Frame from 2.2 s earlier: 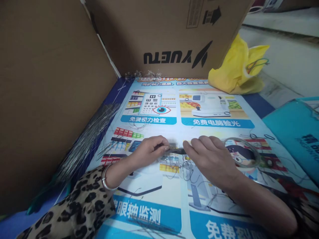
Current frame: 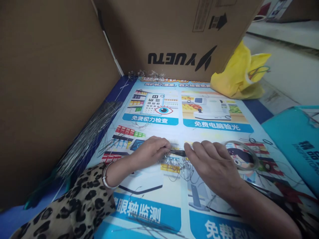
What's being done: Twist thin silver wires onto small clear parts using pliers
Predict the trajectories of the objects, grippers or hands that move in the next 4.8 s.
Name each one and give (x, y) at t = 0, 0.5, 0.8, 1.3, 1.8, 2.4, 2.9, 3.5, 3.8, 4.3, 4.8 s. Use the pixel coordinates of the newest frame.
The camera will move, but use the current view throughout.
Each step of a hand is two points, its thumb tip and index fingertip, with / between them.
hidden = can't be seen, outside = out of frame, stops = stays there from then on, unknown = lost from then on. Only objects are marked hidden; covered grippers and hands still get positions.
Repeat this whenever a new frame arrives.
left hand: (166, 148)/(168, 152) (167, 149)/(168, 152) (170, 151)/(169, 155) (170, 151)/(170, 155) (168, 150)/(168, 153) (172, 151)/(171, 155) (171, 151)/(172, 156) (171, 151)/(172, 155) (171, 151)/(171, 156) stops
right hand: (195, 153)/(187, 146) (195, 153)/(188, 147) (193, 153)/(188, 150) (195, 152)/(189, 149) (194, 153)/(189, 150) (193, 154)/(190, 151) (193, 154)/(191, 153) (195, 153)/(192, 152) (198, 152)/(193, 149) (195, 154)/(192, 153) (193, 153)/(193, 156)

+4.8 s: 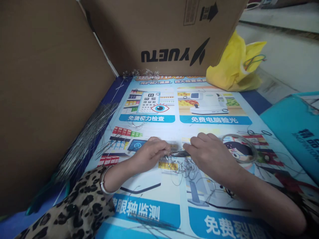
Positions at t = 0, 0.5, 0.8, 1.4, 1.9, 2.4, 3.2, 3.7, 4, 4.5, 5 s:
dark needle-nose pliers: (183, 153) (184, 154) (184, 154) (184, 153) (183, 152) (177, 153) (173, 145) (174, 146) (176, 147) (178, 146) (181, 142)
looped silver wire piece with small clear parts: (172, 163) (172, 163) (173, 163) (173, 161) (172, 159) (168, 159) (166, 151) stops
left hand: (167, 150)/(169, 155) (166, 149)/(169, 155) (169, 155)/(170, 157) (168, 151)/(169, 153) (169, 149)/(168, 153) (163, 147)/(163, 150) (161, 145)/(160, 148) (162, 142)/(159, 146) (162, 142)/(159, 146) stops
right hand: (190, 150)/(191, 152) (191, 150)/(191, 153) (191, 151)/(191, 152) (193, 150)/(189, 147) (194, 148)/(189, 146) (188, 152)/(183, 147) (184, 144)/(180, 143) (184, 145)/(180, 143) (186, 146)/(182, 146) (188, 145)/(185, 147) (180, 145)/(182, 146)

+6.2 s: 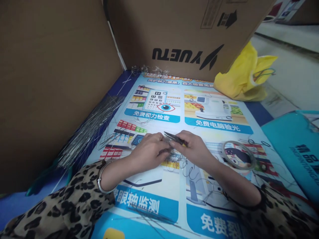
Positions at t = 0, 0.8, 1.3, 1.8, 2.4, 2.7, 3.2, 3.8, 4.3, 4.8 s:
left hand: (168, 153)/(171, 152) (164, 154)/(165, 157) (166, 160)/(158, 162) (169, 161)/(166, 163) (162, 147)/(160, 153) (161, 146)/(160, 146) stops
right hand: (172, 143)/(175, 147) (172, 144)/(174, 147) (172, 144)/(174, 146) (171, 144)/(173, 146) (171, 145)/(173, 147) (171, 145)/(174, 147) (171, 143)/(176, 147) (171, 143)/(179, 148) (173, 145)/(175, 145) (173, 145)/(181, 150)

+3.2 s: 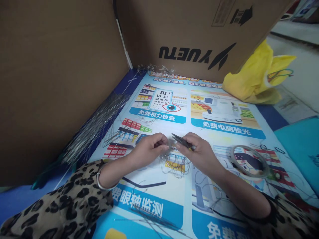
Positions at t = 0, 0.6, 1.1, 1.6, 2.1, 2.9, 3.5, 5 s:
dark needle-nose pliers: (185, 143) (185, 143) (186, 144) (187, 145) (183, 148) (197, 143) (190, 150) (194, 144)
left hand: (168, 147)/(167, 147) (168, 148)/(167, 149) (168, 149)/(167, 149) (168, 149)/(167, 149) (170, 149)/(169, 149) (169, 149)/(169, 145) (168, 150)/(170, 150) (169, 149)/(173, 146)
right hand: (177, 144)/(183, 149) (177, 144)/(185, 150) (179, 147)/(181, 147) (179, 146)/(188, 152) (180, 150)/(184, 154) (185, 144)/(192, 150) (184, 149)/(187, 152) (184, 144)/(192, 149)

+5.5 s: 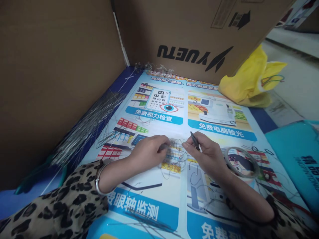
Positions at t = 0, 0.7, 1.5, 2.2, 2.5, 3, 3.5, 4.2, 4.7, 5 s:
dark needle-nose pliers: (196, 142) (194, 142) (193, 143) (187, 151) (185, 154) (172, 178) (172, 176) (171, 177) (171, 175) (175, 169)
looped silver wire piece with small clear parts: (176, 154) (175, 154) (176, 154) (172, 159) (171, 160) (168, 160) stops
left hand: (163, 149)/(169, 146) (165, 148)/(170, 147) (169, 149)/(169, 139) (168, 148)/(169, 144) (168, 149)/(169, 145) (167, 147)/(169, 144) (168, 147)/(169, 145) (169, 148)/(170, 146) stops
right hand: (185, 143)/(189, 147) (183, 144)/(187, 148) (183, 145)/(186, 148) (181, 151)/(183, 154) (182, 153)/(180, 154) (178, 164)/(175, 166) (176, 167)/(176, 167) (175, 168)/(175, 168) (175, 164)/(175, 167) (180, 159)/(175, 161)

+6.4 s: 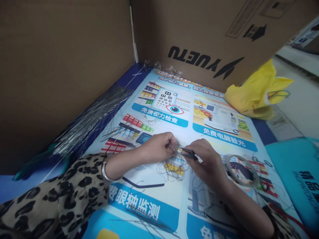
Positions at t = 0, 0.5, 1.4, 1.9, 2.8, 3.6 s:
dark needle-nose pliers: (189, 153) (189, 160) (189, 155) (187, 155) (187, 157) (187, 159)
right hand: (187, 153)/(184, 153) (193, 161)/(196, 160) (195, 155)/(196, 155) (197, 155)/(196, 155) (196, 154)/(198, 161) (195, 159)/(197, 164)

